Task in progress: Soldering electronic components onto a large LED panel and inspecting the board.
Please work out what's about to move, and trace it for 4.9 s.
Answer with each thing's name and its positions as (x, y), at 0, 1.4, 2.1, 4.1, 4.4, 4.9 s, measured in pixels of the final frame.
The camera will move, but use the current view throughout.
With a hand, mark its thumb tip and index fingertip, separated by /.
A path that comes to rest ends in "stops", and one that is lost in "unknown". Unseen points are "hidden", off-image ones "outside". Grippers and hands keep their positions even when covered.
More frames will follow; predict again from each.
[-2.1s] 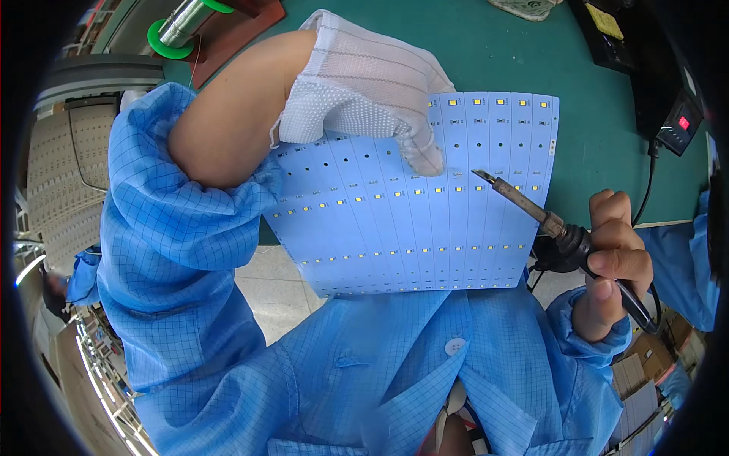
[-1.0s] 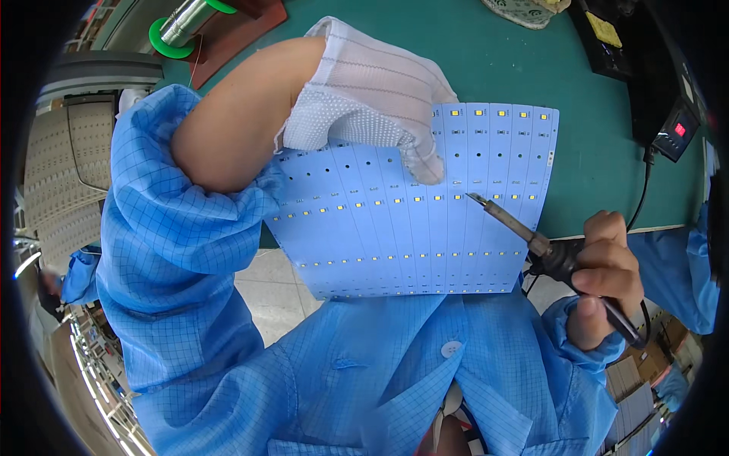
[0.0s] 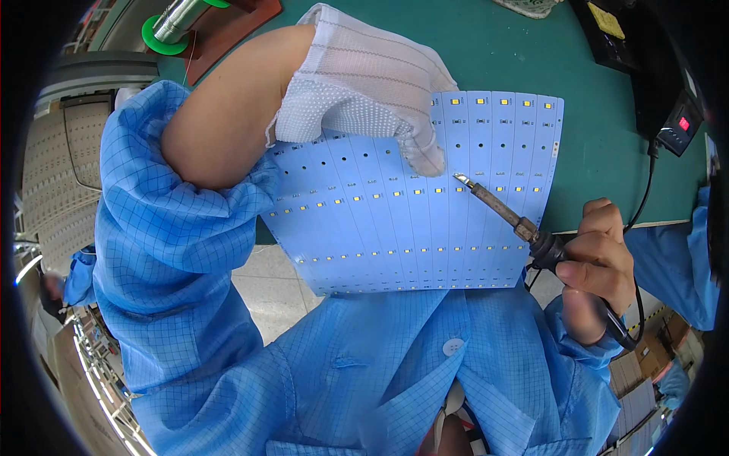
large LED circuit panel: (404, 210) (408, 210) (401, 213) (392, 210) (396, 204) (390, 203)
black-handled soldering iron: (548, 251) (583, 217) (585, 201) (545, 251) (543, 250) (536, 247)
left hand: (389, 145)/(429, 154) (406, 147)/(438, 142) (380, 124)/(433, 130) (396, 153)/(433, 147) (410, 137)/(442, 135) (389, 113)/(437, 135)
right hand: (555, 297)/(561, 271) (629, 250)/(615, 218) (636, 213)/(613, 192) (556, 299)/(559, 276) (552, 299)/(554, 275) (544, 292)/(544, 273)

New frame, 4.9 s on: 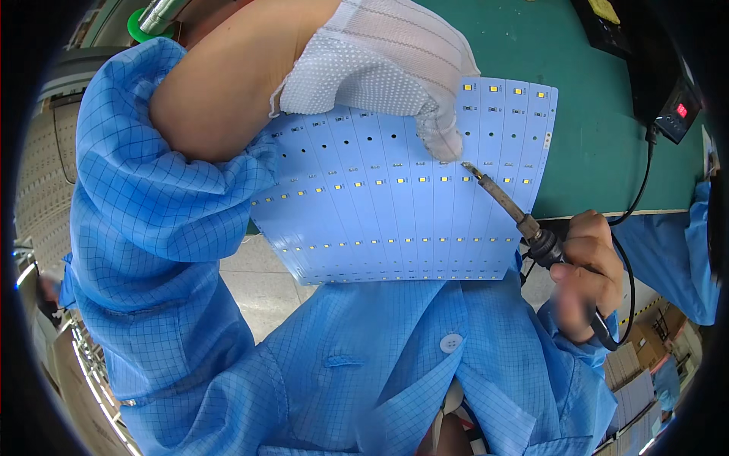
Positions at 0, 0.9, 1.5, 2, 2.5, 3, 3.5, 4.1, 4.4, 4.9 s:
large LED circuit panel: (391, 198) (389, 239) (406, 203) (399, 206) (397, 206) (398, 203) (405, 200) (388, 221) (397, 208) (397, 210)
black-handled soldering iron: (546, 246) (662, 70) (642, 242) (563, 253) (559, 254) (558, 253) (613, 251) (608, 210) (584, 265) (569, 260)
left hand: (390, 97)/(443, 123) (407, 158)/(444, 167) (425, 125)/(470, 162) (400, 100)/(456, 125) (380, 111)/(426, 122) (384, 116)/(436, 132) (416, 119)/(465, 135) (418, 147)/(448, 144) (421, 134)/(453, 145) (446, 126)/(488, 143)
right hand: (553, 294)/(555, 274) (657, 149)/(663, 87) (663, 293)/(659, 252) (572, 302)/(582, 273) (568, 301)/(575, 275) (567, 297)/(571, 278) (629, 319)/(634, 267) (579, 297)/(583, 264) (602, 329)/(601, 288) (574, 309)/(581, 284)

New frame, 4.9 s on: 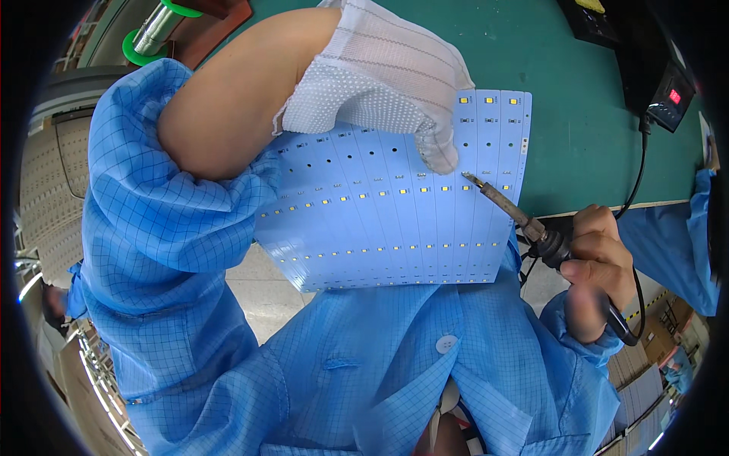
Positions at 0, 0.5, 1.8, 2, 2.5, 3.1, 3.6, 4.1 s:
black-handled soldering iron: (552, 247) (553, 249) (551, 248) (552, 247) (622, 184) (592, 195) (569, 244) (561, 247)
left hand: (426, 130)/(467, 143) (424, 99)/(480, 115) (414, 133)/(451, 144) (405, 125)/(438, 136) (409, 142)/(446, 144) (425, 133)/(476, 151) (411, 108)/(482, 137) (405, 106)/(450, 136)
right hand: (561, 295)/(566, 270) (560, 298)/(562, 273) (559, 297)/(559, 275) (566, 301)/(564, 272) (594, 265)/(613, 234) (578, 280)/(579, 244) (587, 300)/(591, 269) (575, 302)/(580, 272)

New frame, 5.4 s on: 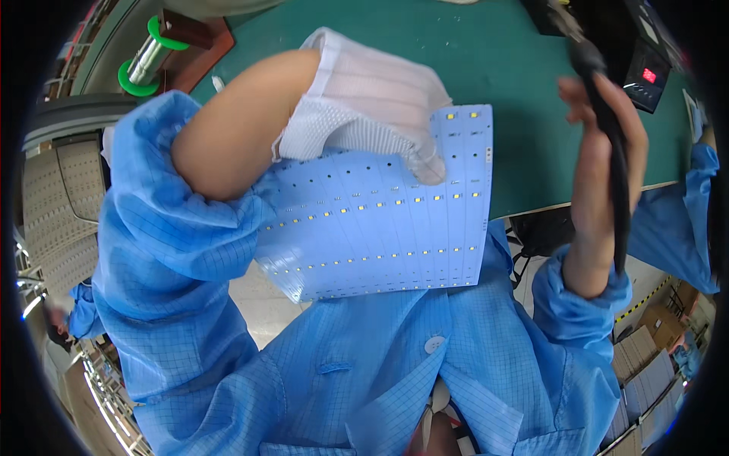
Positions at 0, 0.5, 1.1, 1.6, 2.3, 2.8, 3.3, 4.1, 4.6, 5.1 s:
large LED circuit panel: (370, 220) (338, 280) (348, 258) (353, 250) (355, 248) (352, 257) (336, 305) (309, 342) (260, 365) (304, 223)
black-handled soldering iron: (588, 62) (553, 82) (537, 268) (535, 265) (535, 267) (606, 217) (505, 203) (490, 197) (498, 181) (504, 144)
left hand: (379, 189)/(426, 180) (373, 225)/(444, 229) (360, 188)/(430, 205) (343, 181)/(414, 183) (351, 154)/(407, 177) (373, 208)/(418, 199) (343, 251)/(374, 199) (259, 441)/(337, 434) (201, 416)/(158, 432) (115, 318)/(85, 287)
right hand: (593, 147)/(588, 71) (593, 130)/(571, 93) (561, 312)/(568, 275) (559, 311)/(564, 274) (552, 316)/(561, 281) (642, 320)/(613, 251) (472, 289)/(501, 248) (471, 254)/(498, 269) (470, 246)/(502, 270) (480, 191)/(504, 190)

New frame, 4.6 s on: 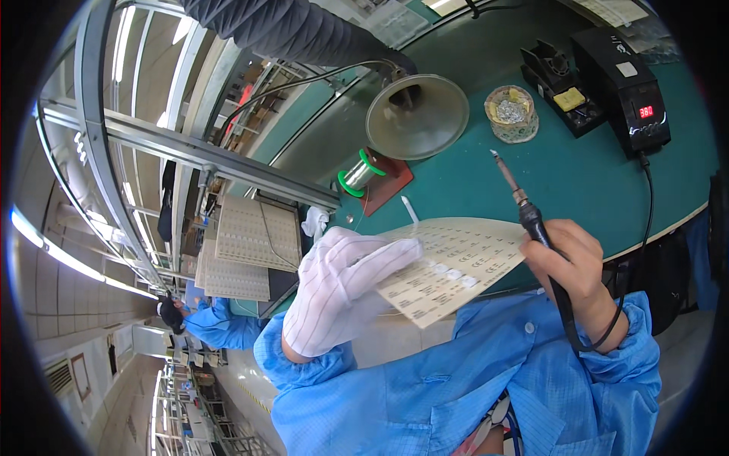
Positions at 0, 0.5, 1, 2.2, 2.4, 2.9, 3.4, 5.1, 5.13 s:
large LED circuit panel: (444, 260) (466, 254) (474, 253) (488, 254) (482, 249) (481, 254) (487, 222) (515, 248) (515, 248)
black-handled soldering iron: (530, 217) (557, 212) (572, 214) (577, 210) (580, 209) (587, 209) (641, 170) (518, 269) (518, 269)
left hand: (396, 295)/(411, 248) (347, 271)/(336, 250) (359, 262)/(363, 254) (392, 257)/(379, 237) (407, 254)/(402, 232) (414, 265)/(409, 243) (406, 265)/(409, 248) (470, 268)/(473, 254) (470, 268)/(473, 254)
right hand: (531, 253)/(533, 248) (555, 244)/(555, 233) (568, 244)/(569, 234) (569, 249)/(574, 233) (573, 251)/(575, 235) (581, 252)/(584, 234) (655, 226)/(650, 198) (530, 294)/(528, 267) (530, 294)/(528, 268)

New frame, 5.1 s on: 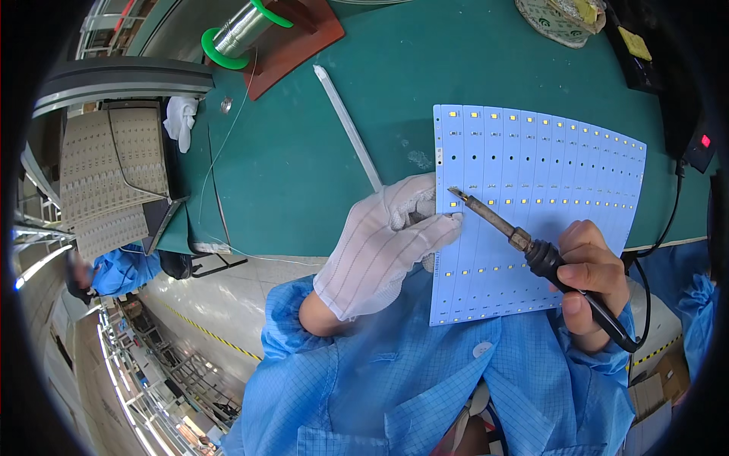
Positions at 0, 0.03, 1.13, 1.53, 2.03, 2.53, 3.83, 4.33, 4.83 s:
large LED circuit panel: (535, 211) (535, 211) (533, 213) (545, 226) (535, 233) (532, 228) (540, 225) (549, 226) (556, 248)
black-handled soldering iron: (542, 258) (542, 258) (590, 243) (637, 256) (576, 244) (574, 230) (656, 205) (700, 191) (705, 197)
left hand: (454, 227)/(452, 192) (454, 227)/(452, 192) (454, 218)/(454, 193) (462, 238)/(462, 194) (460, 230)/(461, 194) (465, 234)/(464, 203) (466, 240)/(463, 203) (446, 256)/(459, 237) (436, 240)/(452, 203)
right hand: (556, 309)/(564, 268) (556, 309)/(564, 269) (614, 310)/(615, 261) (646, 324)/(651, 291) (634, 277)/(606, 242) (630, 241)/(600, 223) (684, 282)/(669, 238) (688, 241)/(695, 210) (682, 233)/(681, 202)

